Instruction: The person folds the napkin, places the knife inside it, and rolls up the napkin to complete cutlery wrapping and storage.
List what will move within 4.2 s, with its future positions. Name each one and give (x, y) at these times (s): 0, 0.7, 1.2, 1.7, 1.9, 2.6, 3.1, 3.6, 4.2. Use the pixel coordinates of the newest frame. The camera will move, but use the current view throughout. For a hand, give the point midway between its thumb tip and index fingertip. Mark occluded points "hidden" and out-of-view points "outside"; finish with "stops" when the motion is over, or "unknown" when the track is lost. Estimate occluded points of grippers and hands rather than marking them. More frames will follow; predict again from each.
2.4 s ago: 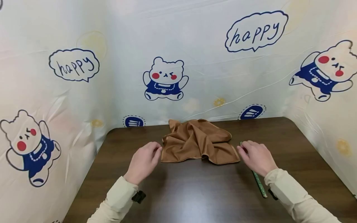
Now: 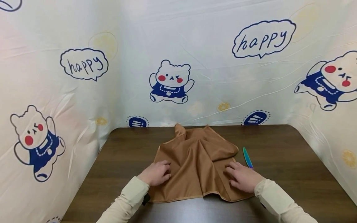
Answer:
brown cloth napkin: (197, 165) (197, 178) (198, 178) (196, 178) (196, 178) (195, 174) stops
left hand: (164, 175) (157, 184) (167, 159) (162, 166) (164, 169) (160, 168) (158, 168) (157, 166) (161, 173)
right hand: (222, 178) (230, 185) (218, 169) (220, 170) (218, 166) (212, 164) (216, 164) (218, 166) (221, 170)

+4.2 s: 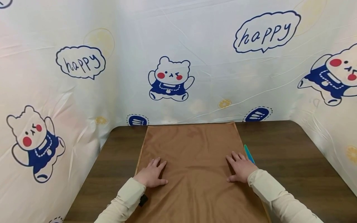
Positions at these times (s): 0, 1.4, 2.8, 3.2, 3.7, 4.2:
left hand: (162, 172) (160, 181) (154, 198) (151, 202) (151, 209) (149, 212)
right hand: (222, 168) (229, 177) (238, 191) (237, 189) (239, 197) (239, 200)

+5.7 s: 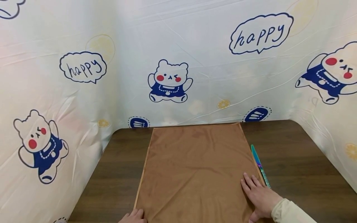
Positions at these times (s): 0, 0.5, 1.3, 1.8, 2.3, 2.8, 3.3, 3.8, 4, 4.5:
right hand: (239, 202) (239, 202) (239, 203) (239, 203) (239, 203) (239, 202) (239, 203) (238, 202) (237, 202) (225, 194)

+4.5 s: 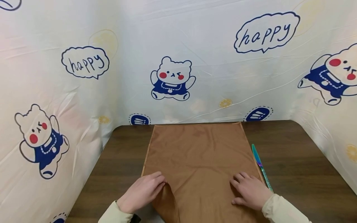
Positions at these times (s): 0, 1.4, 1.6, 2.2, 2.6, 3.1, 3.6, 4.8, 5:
brown cloth napkin: (201, 173) (204, 168) (204, 168) (205, 168) (205, 168) (205, 168) (207, 167) (209, 164) (210, 164)
left hand: (159, 186) (174, 179) (174, 181) (174, 180) (173, 198) (172, 201) (174, 199) (180, 195) (181, 194)
right hand: (226, 193) (183, 183) (182, 183) (183, 177) (187, 172) (193, 166) (199, 160) (212, 149) (213, 148)

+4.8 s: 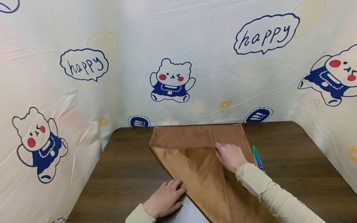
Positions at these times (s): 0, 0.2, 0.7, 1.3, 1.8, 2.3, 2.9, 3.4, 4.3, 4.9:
brown cloth napkin: (210, 167) (211, 167) (212, 165) (214, 163) (215, 162) (217, 160) (220, 158) (221, 157) stops
left hand: (180, 198) (181, 197) (185, 194) (188, 188) (192, 186) (193, 182) (195, 178) (197, 176) stops
right hand: (212, 151) (213, 150) (217, 145) (223, 140) (226, 137) (228, 133) (234, 128) (236, 126) (238, 124) (235, 129)

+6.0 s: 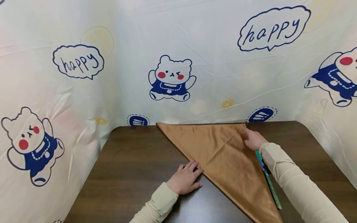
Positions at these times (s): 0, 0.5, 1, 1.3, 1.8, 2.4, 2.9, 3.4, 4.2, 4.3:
brown cloth napkin: (224, 157) (224, 157) (224, 157) (224, 157) (224, 157) (223, 158) (223, 159) (217, 162) (209, 168) (209, 168)
left hand: (198, 177) (197, 176) (195, 176) (195, 176) (195, 177) (195, 177) (194, 178) (192, 185) (178, 183) (173, 177)
right hand: (239, 135) (235, 152) (234, 155) (234, 157) (233, 176) (237, 188) (238, 190) (236, 193) (236, 200) (236, 200)

